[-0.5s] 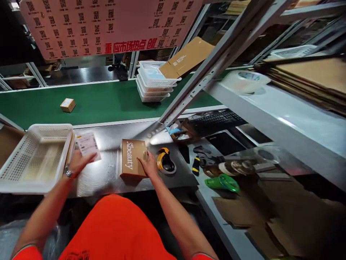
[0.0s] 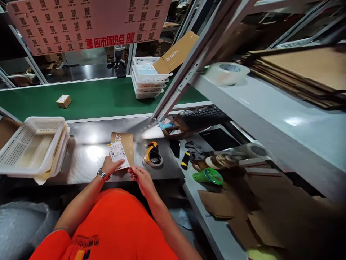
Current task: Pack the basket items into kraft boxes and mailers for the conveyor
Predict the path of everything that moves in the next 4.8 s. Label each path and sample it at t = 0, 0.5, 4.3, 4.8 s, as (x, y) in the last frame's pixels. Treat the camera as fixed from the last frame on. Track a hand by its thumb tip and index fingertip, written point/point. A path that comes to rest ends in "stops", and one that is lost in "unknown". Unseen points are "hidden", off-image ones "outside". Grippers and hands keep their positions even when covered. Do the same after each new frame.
white shipping label: (118, 155) (133, 167) (90, 89) (90, 89)
white plastic basket: (31, 145) (31, 145) hidden (93, 129)
left hand: (124, 160)/(123, 158) (137, 171)/(134, 168) unknown
right hand: (131, 165)/(128, 169) (145, 179)/(140, 180) (133, 191)/(130, 188) (145, 178)/(138, 171)

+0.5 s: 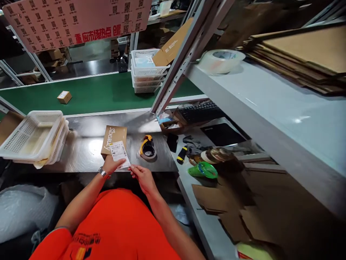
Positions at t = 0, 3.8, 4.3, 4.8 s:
white shipping label: (119, 155) (83, 83) stops
white plastic basket: (32, 134) hidden (82, 119) (132, 147)
right hand: (129, 165)/(128, 168) (124, 179)/(122, 177) (133, 167)/(128, 161) (133, 171)/(134, 167)

